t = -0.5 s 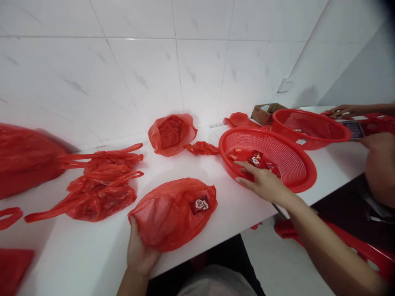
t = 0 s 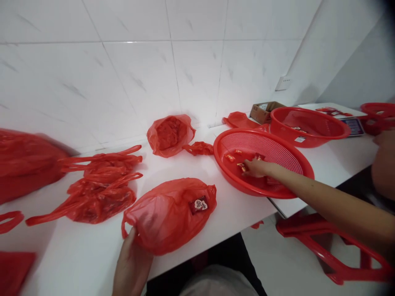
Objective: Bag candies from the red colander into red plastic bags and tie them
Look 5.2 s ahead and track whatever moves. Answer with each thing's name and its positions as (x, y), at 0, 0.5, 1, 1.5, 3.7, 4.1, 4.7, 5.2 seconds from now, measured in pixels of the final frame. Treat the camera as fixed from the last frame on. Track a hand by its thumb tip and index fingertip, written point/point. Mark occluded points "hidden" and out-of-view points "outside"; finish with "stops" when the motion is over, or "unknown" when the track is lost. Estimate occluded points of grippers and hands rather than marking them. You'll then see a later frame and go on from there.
red plastic bag with candies: (171, 215) (170, 218) (168, 219) (167, 218) (161, 219) (162, 220) (162, 222) (155, 223)
dark red and gold wrapped candy: (244, 167) (220, 172) (180, 210) stops
red wrapped candy: hidden hidden (267, 177) (260, 159) (164, 207) stops
left hand: (134, 223)/(142, 211) (151, 227)/(148, 217) (144, 228)/(141, 221) (150, 224)/(147, 216) (132, 218)/(142, 209) unknown
right hand: (241, 172)/(243, 165) (212, 181)/(208, 175) (246, 157)/(245, 148) (260, 157)/(262, 157) (211, 195)/(205, 175) (246, 206)/(229, 193) (209, 195)/(208, 196) (207, 194)/(203, 194)

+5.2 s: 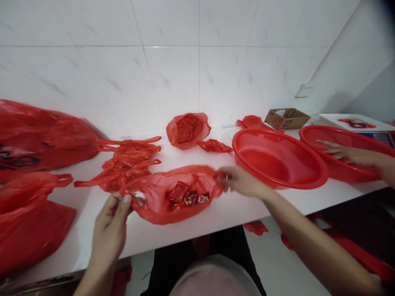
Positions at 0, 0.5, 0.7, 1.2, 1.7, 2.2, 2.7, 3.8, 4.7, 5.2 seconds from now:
red plastic bag with candies: (176, 195) (185, 189) (181, 191) (190, 196) (188, 194) (187, 189) (190, 193) (192, 187) (197, 182) (202, 186)
left hand: (129, 194)/(132, 197) (116, 159)/(121, 161) (127, 152)/(141, 148) (187, 159)/(189, 172) (182, 155)/(188, 164) (177, 181)/(183, 180) (180, 173)/(186, 163) (172, 183)/(175, 180) (170, 189)/(173, 192) (160, 187)/(164, 184)
right hand: (220, 180)/(216, 181) (223, 126)/(231, 138) (229, 141)/(239, 142) (187, 159)/(183, 153) (198, 160)/(193, 160) (190, 162)/(181, 157) (192, 166)/(189, 169) (210, 168)/(207, 169) (222, 161)/(219, 163) (222, 160)/(223, 164)

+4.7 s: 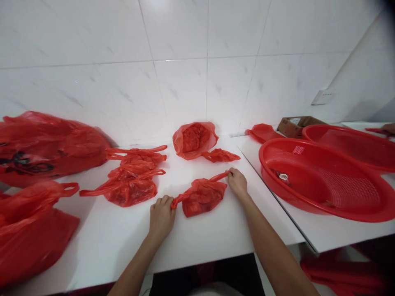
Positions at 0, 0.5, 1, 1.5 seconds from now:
red plastic bag with candies: (202, 197) (207, 201) (212, 208) (152, 221)
left hand: (173, 202)/(176, 206) (162, 202)/(166, 198) (206, 203)/(207, 199) (153, 209)/(155, 208)
right hand: (230, 173)/(226, 176) (230, 172)/(231, 177) (226, 175)/(228, 176) (222, 177)/(224, 181)

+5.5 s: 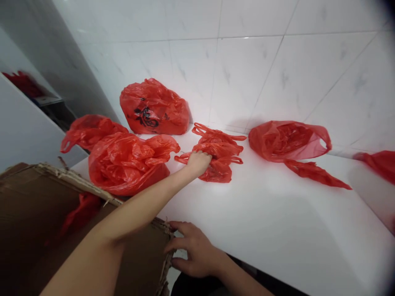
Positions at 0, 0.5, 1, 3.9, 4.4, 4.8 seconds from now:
tied red candy bag: (211, 169) (148, 197) (78, 229) hidden hidden hidden
tied red candy bag: (217, 151) (217, 151) (217, 151) hidden (78, 215) hidden
large cardboard box: (77, 234) (12, 286) outside (22, 254) (3, 276) (79, 249)
right hand: (171, 266)/(163, 253) (178, 262)/(163, 257) (180, 259)/(165, 256) (177, 254)/(161, 251) (175, 257)/(159, 252) (165, 263)/(156, 249)

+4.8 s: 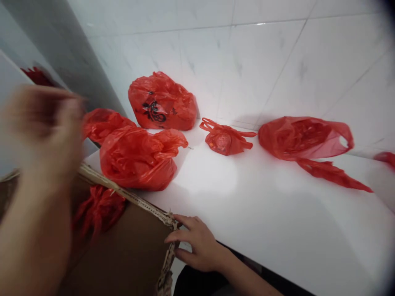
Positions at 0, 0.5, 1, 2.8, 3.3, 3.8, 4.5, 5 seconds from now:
tied red candy bag: (226, 140) (230, 141) (228, 144) hidden (125, 227) (117, 218) (107, 218) hidden
large cardboard box: (96, 238) (100, 199) (105, 191) (28, 288) (30, 288) (31, 283) (17, 293) (43, 277)
right hand: (174, 256)/(166, 242) (176, 256)/(169, 244) (172, 245)/(168, 240) (180, 247)/(166, 245) (182, 246)/(167, 245) (182, 246)/(166, 245) (166, 239)/(152, 236) (198, 264)/(187, 248)

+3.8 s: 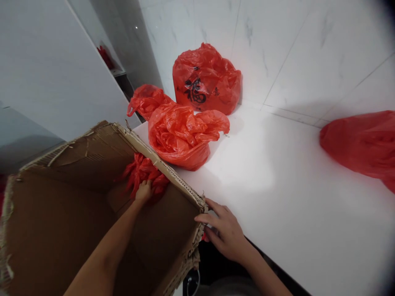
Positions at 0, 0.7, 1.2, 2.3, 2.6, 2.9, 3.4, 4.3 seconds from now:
empty red plastic bag: outside outside outside outside (351, 264) outside (385, 245) outside
left hand: (154, 187)/(152, 182) (149, 172)/(147, 166) (137, 148)/(131, 138) (369, 249)/(368, 243) (377, 248)/(369, 221) outside (351, 212)/(338, 206) outside/(390, 237)
right hand: (210, 226)/(195, 220) (195, 214)/(184, 208) (224, 248)/(215, 230) outside outside/(388, 265) outside outside outside

